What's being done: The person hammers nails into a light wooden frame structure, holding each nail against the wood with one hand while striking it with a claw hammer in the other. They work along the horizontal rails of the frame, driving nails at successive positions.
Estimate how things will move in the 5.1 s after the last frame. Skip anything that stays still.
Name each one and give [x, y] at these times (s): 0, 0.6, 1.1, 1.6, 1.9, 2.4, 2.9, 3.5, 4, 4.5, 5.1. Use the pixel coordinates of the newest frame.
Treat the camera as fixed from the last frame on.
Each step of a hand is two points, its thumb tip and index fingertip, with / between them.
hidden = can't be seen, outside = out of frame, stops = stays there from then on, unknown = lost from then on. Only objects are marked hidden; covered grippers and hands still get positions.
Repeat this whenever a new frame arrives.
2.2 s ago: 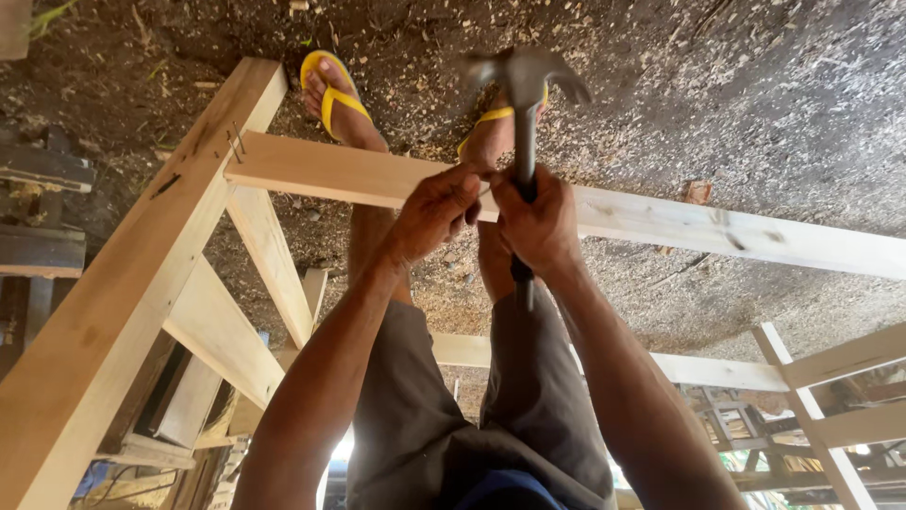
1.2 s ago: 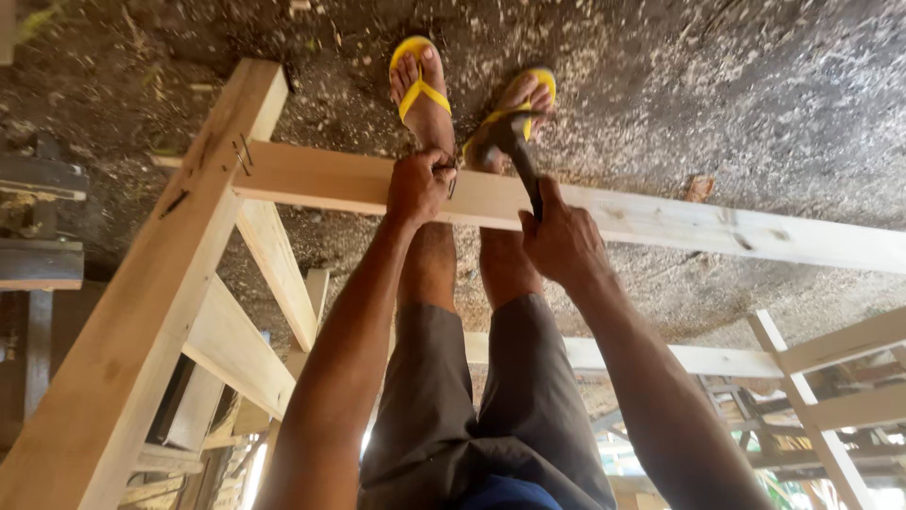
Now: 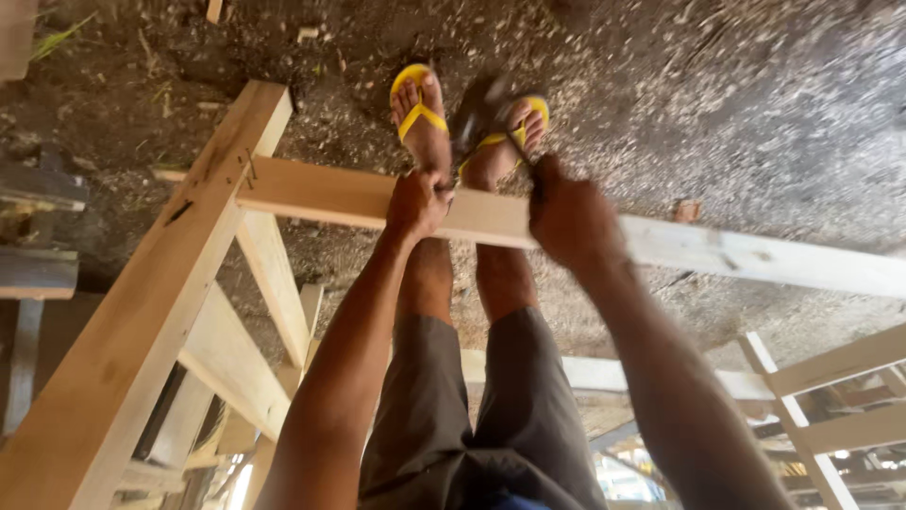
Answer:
claw hammer: [507, 135] [578, 105] [523, 181] [592, 227] [688, 228] [652, 196] [667, 218] [697, 204] [778, 188] [861, 194] [674, 258]
bunch of nails: [441, 190] [442, 192] hidden hidden hidden [601, 219] [574, 223] [575, 225] [578, 227] [580, 224] [586, 223]
steel nail: hidden hidden hidden hidden hidden [620, 215] [589, 222] [588, 223] [590, 226] stops
left hand: [451, 195]/[447, 189] [458, 205]/[453, 201] [463, 174]/[454, 170] [590, 252]/[594, 264] [667, 270]/[653, 273] [616, 225]/[615, 222] [589, 227]/[588, 222] [587, 228]/[586, 227] [590, 231]/[589, 230] [593, 231]/[595, 219] [602, 224]/[598, 221]
right hand: [542, 184]/[547, 177] [563, 171]/[576, 162] [521, 245]/[532, 237] [585, 290]/[595, 256] [675, 280]/[678, 276] [646, 244]/[661, 242] [665, 265]/[681, 262] [701, 259]/[712, 256] [757, 249]/[768, 252] [803, 262]/[823, 261] [674, 276]/[695, 262]

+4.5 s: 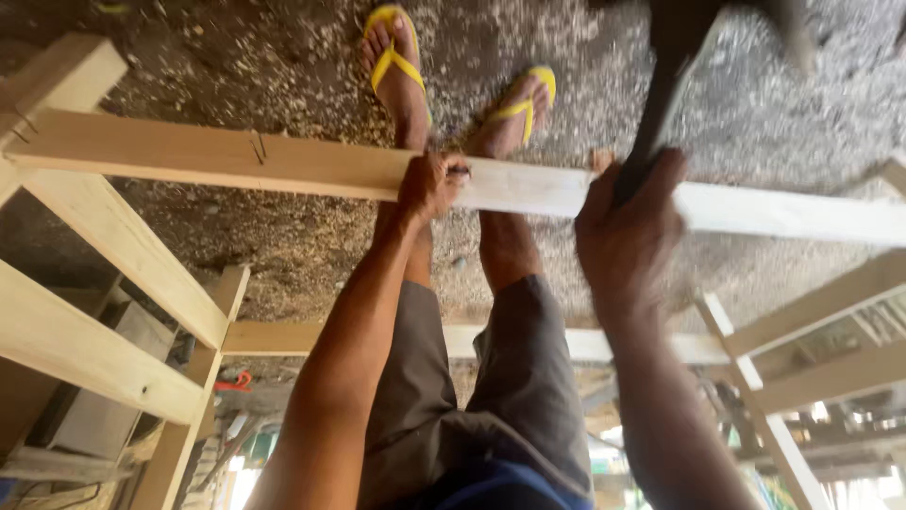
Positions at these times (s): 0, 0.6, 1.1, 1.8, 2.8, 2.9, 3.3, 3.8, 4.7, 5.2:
claw hammer: [665, 85] [531, 194] [517, 146] [513, 132] [552, 78] [548, 75] [573, 56] [625, 29] [539, 110] [508, 174]
bunch of nails: [456, 170] [457, 167] [463, 188] [456, 205] [450, 158] [449, 158] [451, 162] [454, 165] hidden hidden
steel nail: hidden hidden hidden [487, 201] [463, 158] [463, 159] [463, 163] stops
left hand: [470, 177]/[473, 163] [474, 167]/[471, 164] [484, 205]/[486, 133] [492, 213]/[498, 196] [465, 164]/[460, 164] [464, 167]/[459, 168] [464, 171]/[460, 168] [467, 169]/[461, 166] [478, 167]/[471, 163] [507, 202]/[519, 238]
right hand: [619, 175]/[641, 173] [531, 214]/[554, 197] [497, 211]/[496, 195] [500, 192]/[517, 191] [556, 139]/[577, 128] [557, 143]/[572, 136] [583, 122]/[591, 120] [611, 92]/[622, 80] [553, 164]/[561, 153] [505, 236]/[508, 240]

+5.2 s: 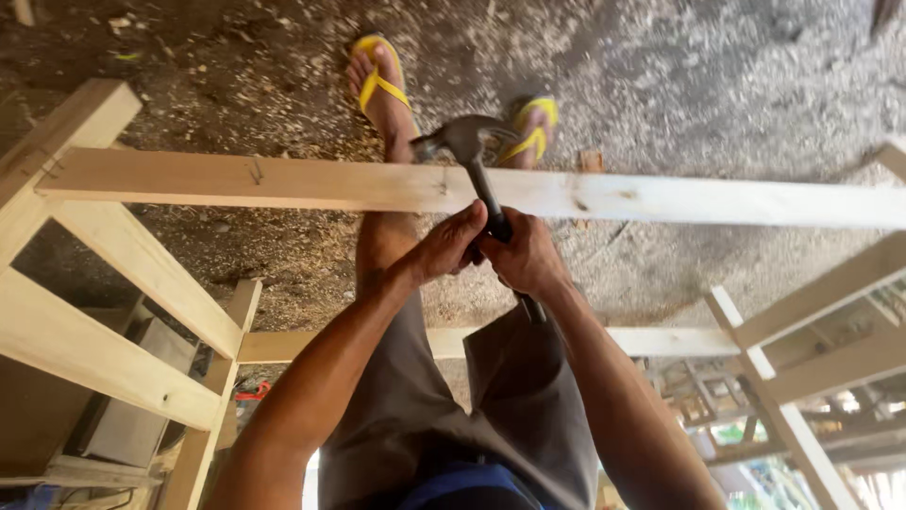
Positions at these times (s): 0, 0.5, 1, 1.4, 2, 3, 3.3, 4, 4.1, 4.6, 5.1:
claw hammer: [480, 181] [629, 151] [646, 182] [669, 171] [644, 187] [658, 181] [686, 167] [638, 166] [629, 169] [644, 132] [644, 146]
bunch of nails: hidden [546, 213] [577, 179] [575, 182] [572, 191] [572, 191] [572, 190] [611, 219] [616, 224] [590, 198] [571, 178]
steel nail: hidden hidden [588, 177] [587, 180] [582, 191] [585, 187] [581, 190] hidden hidden hidden [605, 196]
steel nail: hidden hidden hidden hidden hidden hidden hidden hidden hidden [630, 183] [585, 175]
left hand: [478, 206]/[496, 239] [579, 224]/[579, 204] [592, 181]/[591, 177] [587, 180]/[584, 178] [587, 188]/[580, 186] [590, 191]/[590, 184] [585, 195]/[580, 189] [615, 176]/[622, 164] [626, 180]/[642, 171] [621, 198]/[620, 193] [584, 182]/[582, 178]
right hand: [480, 238]/[485, 241] [606, 195]/[611, 211] [632, 215]/[637, 223] [657, 207]/[667, 204] [663, 219]/[673, 218] [682, 227]/[684, 213] [699, 219]/[705, 214] [633, 219]/[626, 212] [630, 218]/[627, 213] [639, 180]/[651, 187] [647, 190]/[662, 182]

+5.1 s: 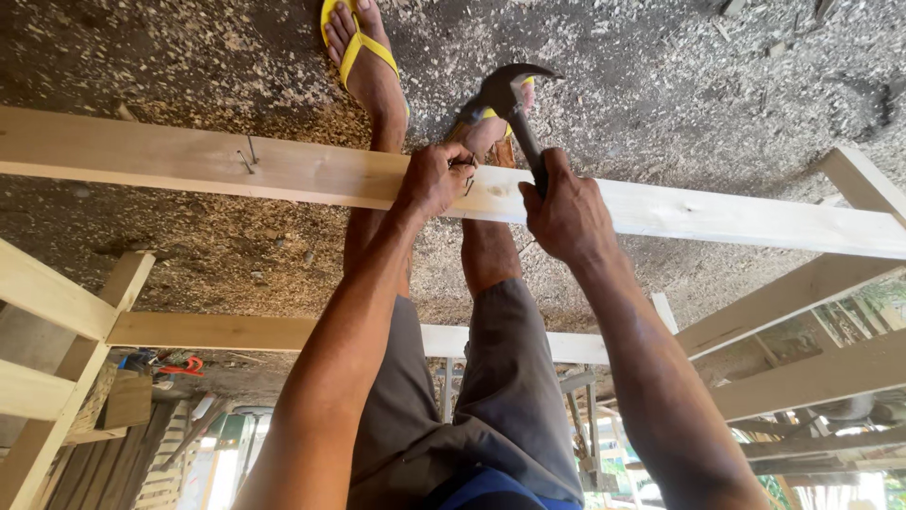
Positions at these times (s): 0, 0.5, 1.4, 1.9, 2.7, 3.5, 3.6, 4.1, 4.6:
claw hammer: [522, 130] [519, 147] [510, 164] [531, 160] [640, 241] [719, 204] [708, 206] [786, 169] [804, 162]
bunch of nails: [459, 163] [458, 166] [457, 172] [470, 207] [525, 275] [604, 178] [605, 181] [603, 183] [606, 188]
steel nail: [473, 162] [473, 164] [469, 175] stops
steel nail: hidden hidden hidden hidden [569, 273] [622, 187] stops
left hand: [473, 169]/[473, 165] [471, 172]/[468, 165] [472, 178]/[467, 167] [461, 151]/[488, 210] [562, 290]/[573, 269] [621, 184]/[622, 181] [624, 182]/[621, 176] [615, 186]/[613, 183] [620, 192]/[616, 189]
right hand: [524, 185]/[543, 177] [552, 192]/[553, 174] [542, 211]/[548, 172] [518, 222]/[520, 210] [594, 282]/[594, 285] [692, 249]/[708, 254] [691, 248]/[702, 252] [768, 233]/[787, 236] [790, 235]/[802, 240]

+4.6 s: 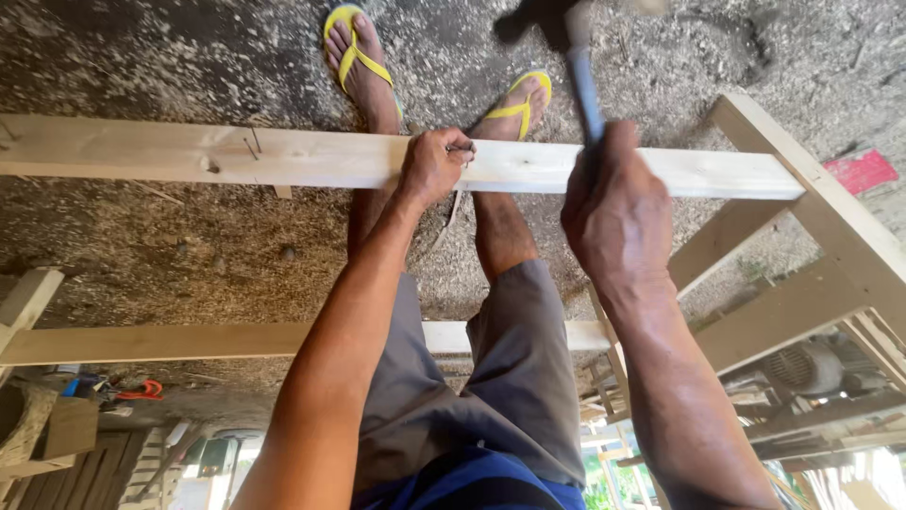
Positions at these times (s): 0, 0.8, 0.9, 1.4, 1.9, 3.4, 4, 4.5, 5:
claw hammer: [582, 78] [520, 147] [532, 135] [480, 133] [530, 117] [516, 93] [510, 111] [527, 78] [534, 104]
bunch of nails: [457, 149] [458, 149] [456, 149] [467, 198] [452, 192] [456, 140] [458, 142] hidden hidden
steel nail: hidden hidden hidden hidden [495, 178] [468, 137] stops
left hand: [472, 152]/[470, 149] [473, 151]/[473, 147] [473, 154]/[469, 148] [490, 211]/[505, 138] [481, 210]/[490, 181] [470, 140]/[466, 141] [470, 144]/[464, 146] [472, 147]/[465, 148] [478, 141]/[471, 139]
right hand: [588, 162]/[603, 168] [540, 197]/[549, 191] [542, 190]/[555, 183] [476, 202]/[475, 198] [508, 176]/[508, 180] [538, 140]/[550, 142] [557, 148]/[557, 140] [567, 127]/[571, 116] [552, 164]/[560, 154]

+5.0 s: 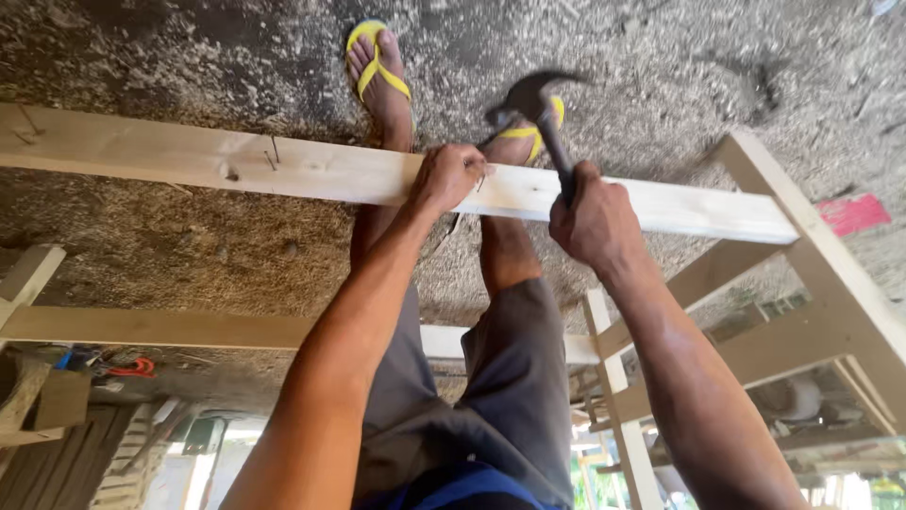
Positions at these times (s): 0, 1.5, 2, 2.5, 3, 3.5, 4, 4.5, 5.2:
claw hammer: [551, 139] [705, 150] [724, 172] [696, 190] [704, 189] [707, 187] [698, 189] [681, 184] [724, 132]
bunch of nails: hidden [628, 191] [604, 186] [607, 186] [611, 185] [608, 182] [609, 185] [626, 191] [655, 200]
steel nail: hidden [660, 192] [615, 185] [615, 188] [620, 188] [617, 188] [618, 189] [613, 193] [610, 199]
left hand: [492, 165]/[485, 162] [657, 198]/[660, 188] [621, 194]/[615, 190] [624, 193]/[619, 186] [631, 190]/[624, 188] [629, 188]/[621, 185] [626, 192]/[620, 184] [622, 194]/[617, 190] [681, 205]/[690, 180]
right hand: [564, 199]/[572, 189] [690, 200]/[706, 205] [718, 222]/[737, 220] [719, 229]/[729, 223] [728, 234]/[731, 223] [731, 232]/[735, 223] [724, 233]/[727, 227] [688, 240]/[700, 233] [696, 188]/[696, 195]

